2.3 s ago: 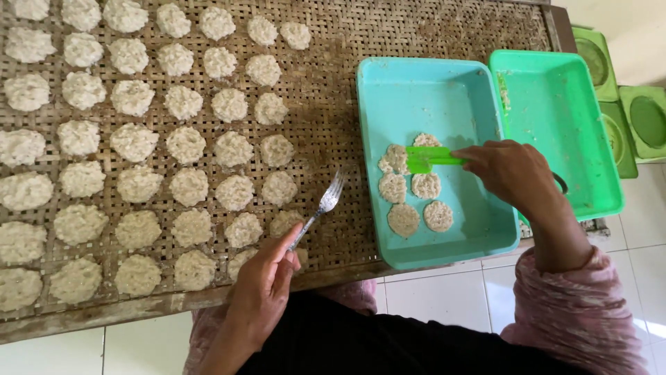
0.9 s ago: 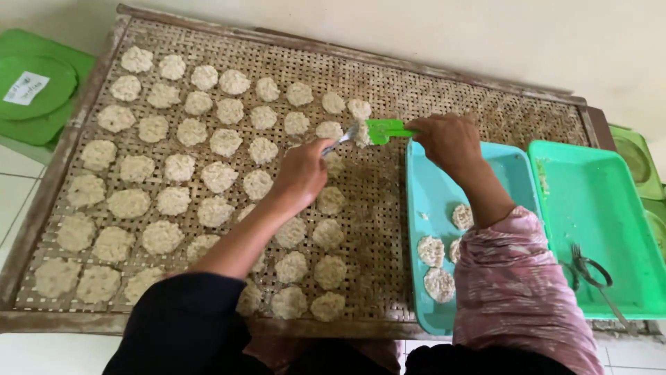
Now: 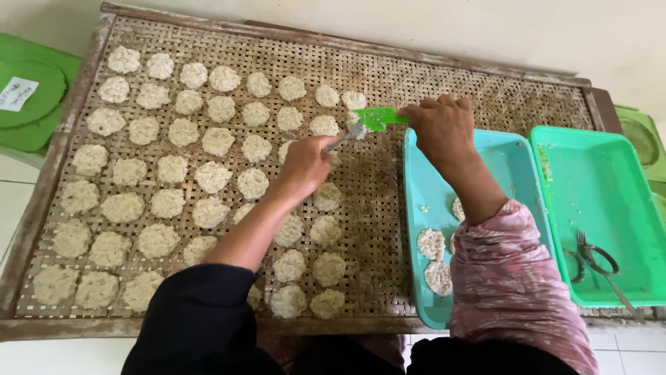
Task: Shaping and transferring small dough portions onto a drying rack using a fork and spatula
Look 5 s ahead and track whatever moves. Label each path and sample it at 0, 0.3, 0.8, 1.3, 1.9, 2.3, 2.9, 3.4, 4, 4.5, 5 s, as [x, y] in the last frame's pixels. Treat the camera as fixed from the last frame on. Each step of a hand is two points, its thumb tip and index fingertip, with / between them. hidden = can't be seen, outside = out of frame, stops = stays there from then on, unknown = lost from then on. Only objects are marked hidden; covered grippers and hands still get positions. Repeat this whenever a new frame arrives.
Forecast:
metal fork: [342, 139] [344, 141] [341, 143] [331, 133] [330, 136] [333, 136] [325, 135] [326, 138] [325, 138] [344, 149] [365, 176]
green plastic spatula: [382, 118] [382, 118] [369, 112] [380, 113] [385, 118] [381, 122] [376, 118] [387, 114] [384, 118] [482, 162] [453, 203]
left hand: [324, 158]/[340, 139] [330, 158]/[340, 143] [323, 165]/[340, 147] [317, 155]/[330, 140] [315, 154]/[327, 139] [318, 156]/[330, 142] [310, 153]/[324, 133] [310, 156]/[322, 145] [310, 153]/[322, 140] [321, 172]/[334, 149] [343, 194]/[356, 175]
right hand: [413, 121]/[407, 119] [415, 128]/[406, 123] [417, 110]/[398, 116] [421, 117]/[403, 113] [419, 123]/[408, 119] [423, 123]/[407, 123] [429, 115]/[400, 116] [431, 116]/[412, 116] [429, 123]/[412, 118] [548, 175]/[534, 162] [498, 206]/[487, 202]

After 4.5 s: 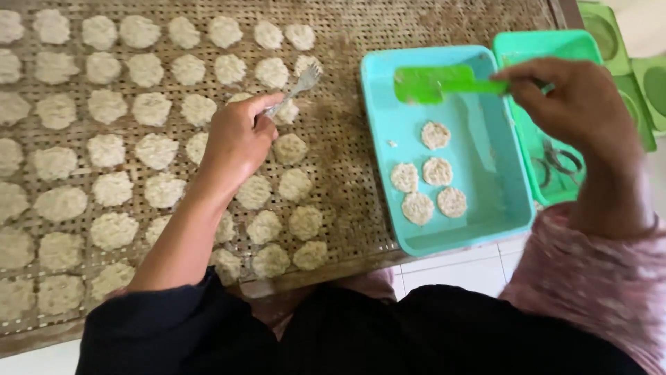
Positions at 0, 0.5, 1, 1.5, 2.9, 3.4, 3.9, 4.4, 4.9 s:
metal fork: [291, 94] [321, 122] [358, 137] [386, 182] [372, 173] [369, 171] [371, 174] [372, 175] [378, 176]
green plastic spatula: [447, 85] [422, 136] [447, 171] [446, 171] [447, 166] [450, 188] [442, 182] [460, 184] [446, 179]
left hand: [269, 125]/[281, 95] [300, 147]/[312, 123] [330, 156]/[349, 137] [362, 193]/[374, 186] [349, 186]/[361, 175] [345, 185]/[358, 173] [349, 188]/[354, 178] [352, 189]/[360, 184] [356, 194]/[362, 193]
right hand: [518, 89]/[504, 76] [468, 133]/[458, 130] [486, 177]/[480, 163] [482, 181]/[478, 165] [481, 176]/[480, 163] [504, 184]/[488, 181] [502, 171]/[478, 168] [502, 198]/[494, 178] [487, 185]/[480, 175]

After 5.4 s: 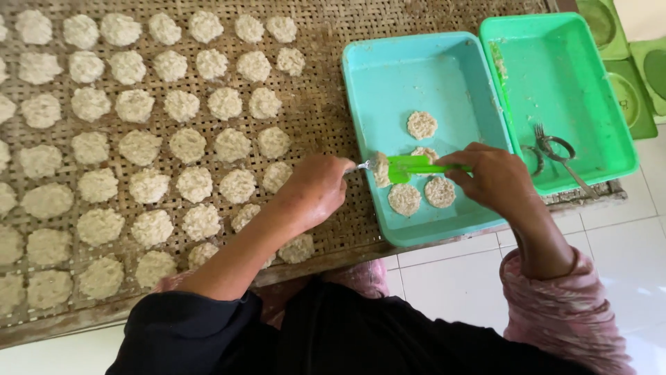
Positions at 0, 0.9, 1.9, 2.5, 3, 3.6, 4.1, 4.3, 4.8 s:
metal fork: [360, 167] [252, 110] [274, 108] [269, 97] [265, 81] [273, 99] [278, 99] [274, 97] [271, 106]
green plastic spatula: [418, 168] [333, 90] [327, 78] [326, 73] [321, 69] [325, 62] [321, 66] [322, 50] [301, 67]
round dough patty: [381, 170] [281, 99] [291, 96] stops
left hand: [338, 184]/[347, 167] [229, 135]/[249, 110] [258, 139]/[270, 121] [248, 123]/[261, 106] [242, 111]/[260, 84] [256, 124]/[265, 101] [258, 125]/[273, 100] [253, 124]/[268, 100] [247, 130]/[260, 111]
right hand: [449, 176]/[442, 168] [363, 96]/[360, 81] [361, 69]/[355, 65] [364, 62]/[356, 58] [355, 49]/[344, 46] [360, 42]/[355, 41] [358, 47]/[351, 50] [365, 30]/[361, 34] [334, 50]/[327, 53]

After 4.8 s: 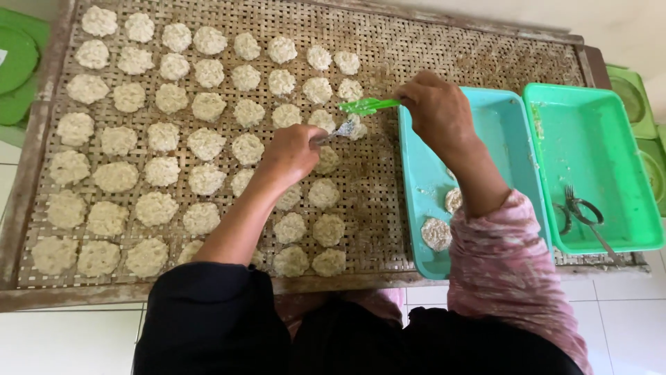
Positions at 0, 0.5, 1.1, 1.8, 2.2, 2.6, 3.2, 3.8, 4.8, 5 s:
metal fork: [335, 133] [332, 130] [325, 131] [324, 129] [325, 125] [329, 127] [323, 124] [321, 125] [332, 128] [331, 126]
green plastic spatula: [371, 105] [379, 109] [385, 111] [389, 100] [386, 100] [383, 105] [393, 125] [379, 129] [367, 105] [374, 99]
right hand: [403, 96]/[396, 98] [419, 104]/[410, 105] [427, 108]/[418, 106] [431, 98]/[422, 97] [429, 99]/[421, 99] [426, 104]/[416, 102] [440, 110]/[422, 116] [422, 107]/[406, 119] [400, 96]/[387, 102] [411, 84]/[400, 93]

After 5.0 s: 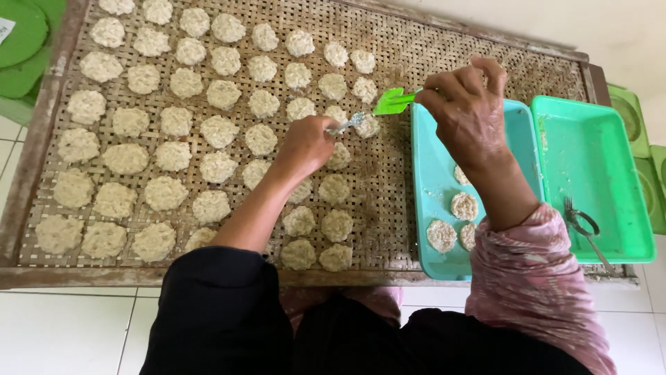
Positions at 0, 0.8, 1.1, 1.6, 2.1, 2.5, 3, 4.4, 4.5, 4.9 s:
metal fork: [347, 125] [344, 121] [348, 126] [343, 122] [339, 127] [362, 141] [422, 209] [417, 225] [419, 227] [413, 214]
green plastic spatula: [394, 101] [396, 105] [396, 109] [392, 112] [407, 109] [482, 155] [507, 251] [484, 225] [480, 224] [466, 222]
left hand: [327, 142]/[340, 128] [324, 141]/[337, 123] [327, 143]/[341, 128] [324, 137]/[337, 126] [317, 145]/[332, 128] [335, 160]/[352, 144] [398, 220]/[414, 206] [399, 232]/[408, 224] [397, 237]/[408, 227] [387, 225]/[401, 216]
right hand: [433, 89]/[421, 97] [439, 91]/[427, 101] [434, 91]/[424, 102] [432, 96]/[421, 106] [456, 91]/[442, 103] [545, 168]/[541, 153] [558, 267]/[556, 256] [532, 240]/[515, 226] [529, 241]/[510, 227] [508, 243]/[485, 230]

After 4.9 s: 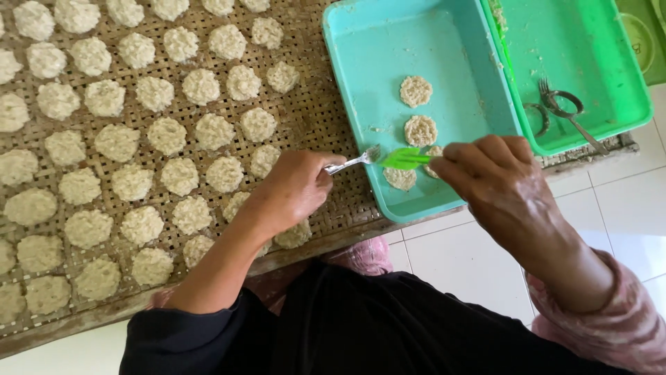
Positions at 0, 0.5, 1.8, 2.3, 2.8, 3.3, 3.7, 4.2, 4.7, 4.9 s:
metal fork: [354, 161] [373, 166] [372, 164] [369, 165] [368, 163] [322, 141] [247, 135] [275, 135] stops
green plastic spatula: [408, 158] [445, 159] [437, 161] [454, 180] [428, 176] [431, 132] [334, 111] [332, 111] [320, 103] [320, 100]
round dough patty: [400, 175] [400, 175] [400, 175] [400, 175] [391, 165] [376, 125] [292, 114] stops
left hand: [327, 184]/[342, 167] [342, 179]/[361, 162] [344, 178]/[361, 166] [345, 181]/[360, 168] [343, 185]/[356, 171] [287, 170]/[308, 142] [219, 162]/[236, 134] [249, 165]/[266, 138] stops
right hand: [458, 170]/[431, 162] [507, 173]/[493, 164] [485, 164]/[479, 156] [503, 189]/[497, 177] [465, 192]/[461, 178] [481, 152]/[475, 133] [370, 114]/[362, 103] [369, 114]/[369, 108] [359, 93]/[354, 97] [360, 84]/[352, 88]

